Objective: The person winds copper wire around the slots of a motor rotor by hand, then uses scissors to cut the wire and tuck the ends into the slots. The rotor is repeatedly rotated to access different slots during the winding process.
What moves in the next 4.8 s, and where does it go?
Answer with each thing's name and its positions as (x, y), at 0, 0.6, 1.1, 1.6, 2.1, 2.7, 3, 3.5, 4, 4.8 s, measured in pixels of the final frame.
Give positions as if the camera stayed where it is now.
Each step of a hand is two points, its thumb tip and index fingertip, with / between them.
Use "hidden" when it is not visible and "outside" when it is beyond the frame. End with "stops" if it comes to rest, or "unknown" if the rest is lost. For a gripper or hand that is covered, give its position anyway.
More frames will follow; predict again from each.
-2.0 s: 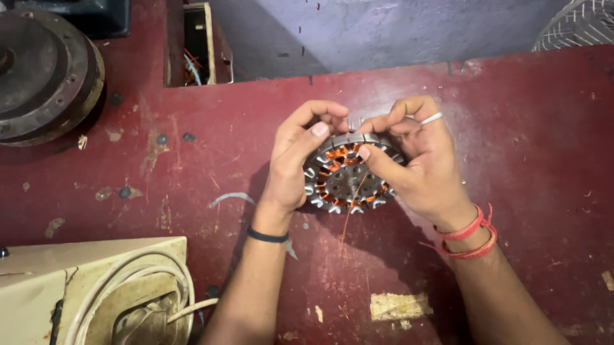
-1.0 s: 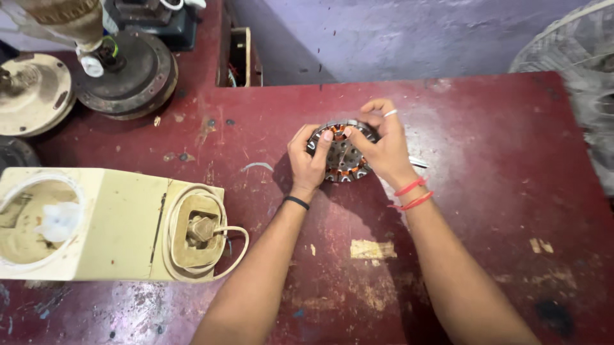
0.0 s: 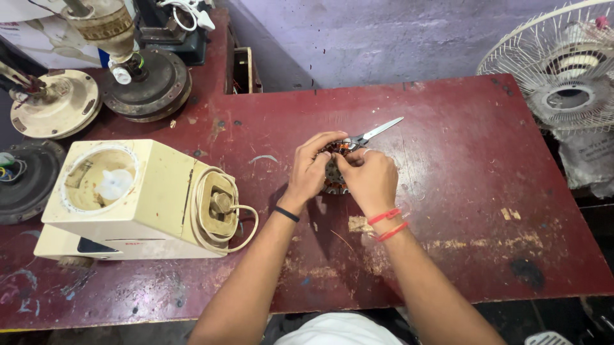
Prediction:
motor rotor with copper windings: (335, 168) (347, 167) (343, 169) (343, 170) (337, 170) (343, 173) stops
thin copper wire: (341, 240) hidden hidden (361, 204) (351, 166) (352, 178) (355, 183) (353, 178) (350, 181) (348, 219)
left hand: (325, 155)/(341, 138) (337, 168)/(349, 159) (342, 154)/(337, 137) (336, 160)/(340, 139) (335, 137)/(348, 142) (334, 137)/(342, 140) (341, 164)/(348, 146) (348, 157)/(351, 143) (348, 154)/(349, 142) (346, 156)/(346, 145)
right hand: (338, 156)/(349, 159) (350, 196)/(348, 202) (359, 130)/(359, 134) (354, 141)/(355, 140) (356, 161)/(356, 159) (358, 183)/(356, 182) (360, 193)/(359, 192) (358, 197)/(357, 196) (351, 206)/(350, 206) (350, 281)/(343, 270)

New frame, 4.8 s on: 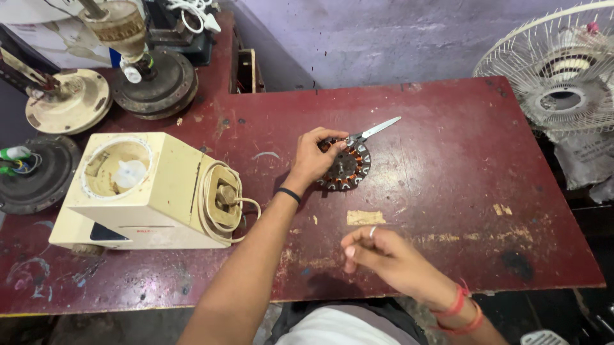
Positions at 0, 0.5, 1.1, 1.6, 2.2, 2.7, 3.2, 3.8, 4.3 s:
thin copper wire: (343, 201) hidden hidden hidden hidden hidden hidden (348, 163) (349, 173)
left hand: (344, 145)/(345, 135) (342, 145)/(343, 134) (334, 147)/(347, 135) (325, 155)/(346, 143) (331, 146)/(337, 124) (341, 141)/(337, 130) (339, 145)/(341, 136) (334, 148)/(341, 135) (342, 148)/(342, 132)
right hand: (344, 258)/(338, 250) (433, 333)/(391, 292) (355, 159)/(366, 158) (356, 137)/(354, 138) (346, 126)/(349, 123) (358, 144)/(357, 144) (358, 146)/(357, 145) (356, 165)/(353, 162) (360, 172)/(358, 172)

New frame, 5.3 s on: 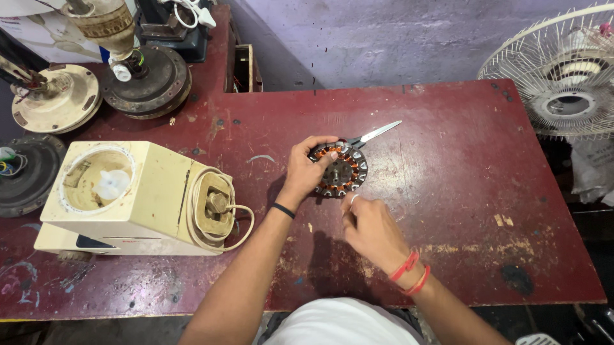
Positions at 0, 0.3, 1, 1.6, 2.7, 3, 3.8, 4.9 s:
left hand: (335, 155)/(337, 140) (334, 154)/(340, 141) (339, 150)/(340, 140) (307, 164)/(311, 152) (314, 164)/(311, 150) (316, 165)/(316, 143) (334, 154)/(327, 144) (334, 155)/(335, 144)
right hand: (349, 217)/(347, 213) (353, 206)/(356, 206) (348, 150)/(359, 135) (334, 192)/(335, 190) (427, 187)/(419, 185) (340, 181)/(346, 183) (348, 133)/(349, 131) (351, 171)/(348, 167)

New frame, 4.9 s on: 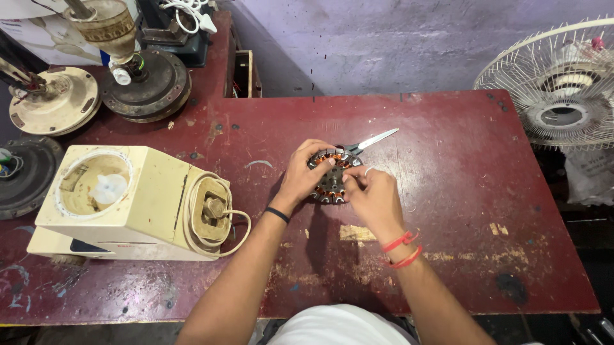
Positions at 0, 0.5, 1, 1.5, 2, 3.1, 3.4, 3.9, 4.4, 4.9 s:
motor rotor with copper windings: (335, 175) (336, 176) (337, 176) (337, 176) (335, 176) (335, 177) (335, 180) (332, 192) (325, 192) (321, 187)
red and black scissors: (362, 146) (362, 146) (362, 146) (362, 146) (362, 146) (362, 146) (362, 146) (361, 151) (364, 148) (375, 166)
thin copper wire: hidden (345, 180) (344, 180) (342, 179) (335, 194) hidden hidden hidden hidden hidden
left hand: (331, 161)/(332, 150) (328, 163)/(334, 143) (332, 162)/(337, 144) (333, 163)/(338, 145) (332, 160)/(332, 146) (333, 159)/(332, 146) (324, 153)/(328, 144) (343, 195)/(342, 154) (327, 190)/(345, 158) (321, 178)/(334, 153)
right hand: (348, 177)/(345, 173) (355, 190)/(350, 186) (352, 197)/(348, 194) (350, 210)/(346, 204) (337, 218)/(335, 215) (340, 160)/(348, 144) (349, 168)/(350, 154) (373, 168)/(360, 153) (372, 158)/(356, 144) (385, 182)/(388, 172)

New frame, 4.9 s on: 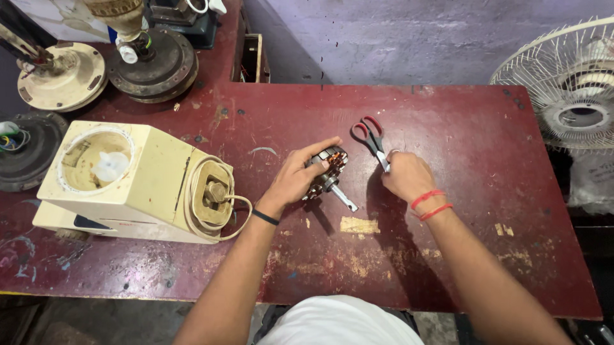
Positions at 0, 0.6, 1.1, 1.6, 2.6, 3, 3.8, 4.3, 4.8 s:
red and black scissors: (380, 155) (407, 142) (395, 147) (397, 157) (402, 151) (402, 149) (396, 149) (389, 154) (412, 156)
left hand: (325, 166)/(339, 141) (330, 170)/(342, 145) (329, 168)/(339, 143) (328, 169)/(341, 144) (336, 161)/(342, 143) (336, 160)/(342, 142) (333, 161)/(339, 140) (329, 165)/(341, 143) (318, 160)/(338, 141)
right hand: (389, 174)/(394, 164) (373, 155)/(371, 152) (360, 149)/(364, 146) (354, 154)/(360, 153) (365, 153)/(370, 151) (365, 153)/(372, 151) (363, 150)/(368, 149) (352, 155)/(357, 153) (402, 174)/(398, 175)

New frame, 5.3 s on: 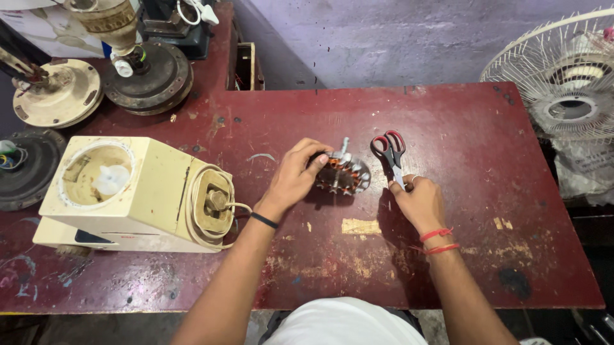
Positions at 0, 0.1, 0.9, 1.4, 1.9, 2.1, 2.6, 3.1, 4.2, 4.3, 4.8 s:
left hand: (326, 156)/(330, 149) (326, 154)/(328, 145) (318, 154)/(327, 123) (313, 166)/(344, 154) (315, 166)/(341, 157) (316, 165)/(341, 155) (314, 167)/(340, 153) (315, 164)/(336, 156) (338, 159)/(344, 148) (339, 156)/(342, 148) (340, 152)/(330, 136)
right hand: (393, 184)/(401, 186) (392, 185)/(402, 186) (348, 160)/(345, 160) (338, 235)/(334, 236) (399, 265)/(379, 258) (440, 329)/(390, 286) outside outside/(521, 342) (347, 159)/(346, 163) (351, 140)/(351, 140) (339, 132)/(340, 128)

